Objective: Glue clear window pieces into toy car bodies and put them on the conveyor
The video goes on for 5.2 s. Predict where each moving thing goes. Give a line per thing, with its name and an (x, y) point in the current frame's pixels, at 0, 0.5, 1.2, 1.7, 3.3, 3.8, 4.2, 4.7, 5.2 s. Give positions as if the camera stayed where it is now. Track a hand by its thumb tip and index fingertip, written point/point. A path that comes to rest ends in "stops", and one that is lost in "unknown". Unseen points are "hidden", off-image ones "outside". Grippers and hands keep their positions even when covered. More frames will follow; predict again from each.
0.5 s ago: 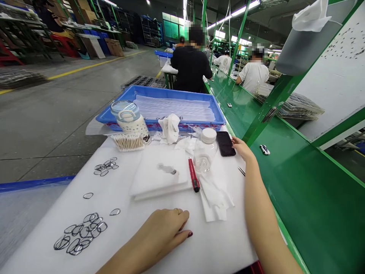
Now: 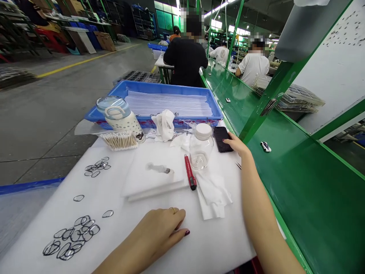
right hand: (222, 140)/(222, 134) (229, 141)/(223, 134) stops

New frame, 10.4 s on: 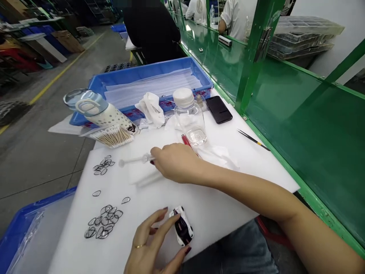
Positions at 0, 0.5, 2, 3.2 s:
white and black toy car: hidden (181, 231) (191, 219) (196, 222)
glue syringe: (139, 160) (176, 174) (206, 190) (159, 122)
right hand: (155, 162)/(157, 159) (155, 198)/(161, 197) (198, 183)/(209, 199) (118, 113)/(135, 150)

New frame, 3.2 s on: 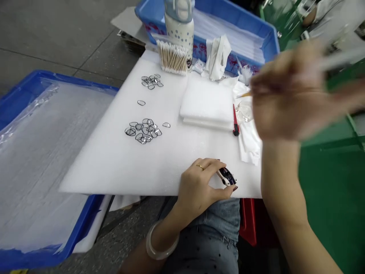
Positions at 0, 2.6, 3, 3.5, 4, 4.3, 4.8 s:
white and black toy car: (227, 177) (219, 167) stops
glue syringe: (297, 78) (227, 90) stops
white tissue: (249, 142) (300, 74) (298, 112) (291, 112) (312, 66) (328, 69) (343, 186)
clear plastic bottle with white cap: hidden (266, 96) (337, 97) (345, 92) (271, 90) (271, 85) (271, 85)
right hand: (316, 45)/(263, 89) (291, 72)/(307, 56) (347, 100)/(331, 85) (330, 101)/(313, 89) (299, 66)/(314, 62) outside (346, 153)/(356, 163)

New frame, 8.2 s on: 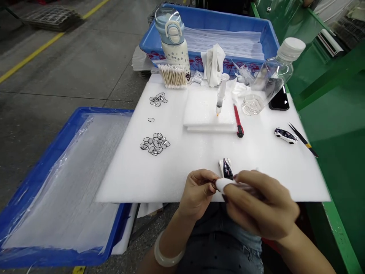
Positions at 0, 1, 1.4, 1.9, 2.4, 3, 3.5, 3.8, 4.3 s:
white tissue: (227, 185) (238, 209) (234, 184) (232, 183) (258, 174) (247, 176) stops
clear black-edged window piece: (215, 185) (224, 196) (212, 187) (220, 184) (215, 184) (234, 177) hidden hidden hidden
left hand: (218, 187)/(214, 180) (223, 199)/(225, 191) (214, 190)/(216, 182) (216, 188)/(213, 181) (217, 186)/(216, 180) (231, 179)/(236, 175) (225, 176)/(227, 164) stops
right hand: (234, 192)/(226, 190) (226, 198)/(236, 206) (236, 183)/(229, 181) (235, 191)/(229, 189) (258, 175)/(253, 177) (238, 173)/(235, 173) stops

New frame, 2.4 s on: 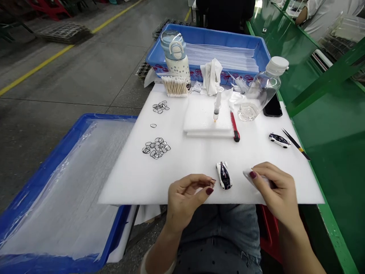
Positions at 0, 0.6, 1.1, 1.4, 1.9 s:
white tissue: (251, 175) (242, 178) stops
clear black-edged window piece: (212, 184) (229, 178) hidden hidden hidden
left hand: (213, 187)/(212, 180) (227, 181)/(232, 177) (222, 179)/(223, 167) stops
right hand: (251, 176)/(247, 178) (234, 175)/(231, 175) stops

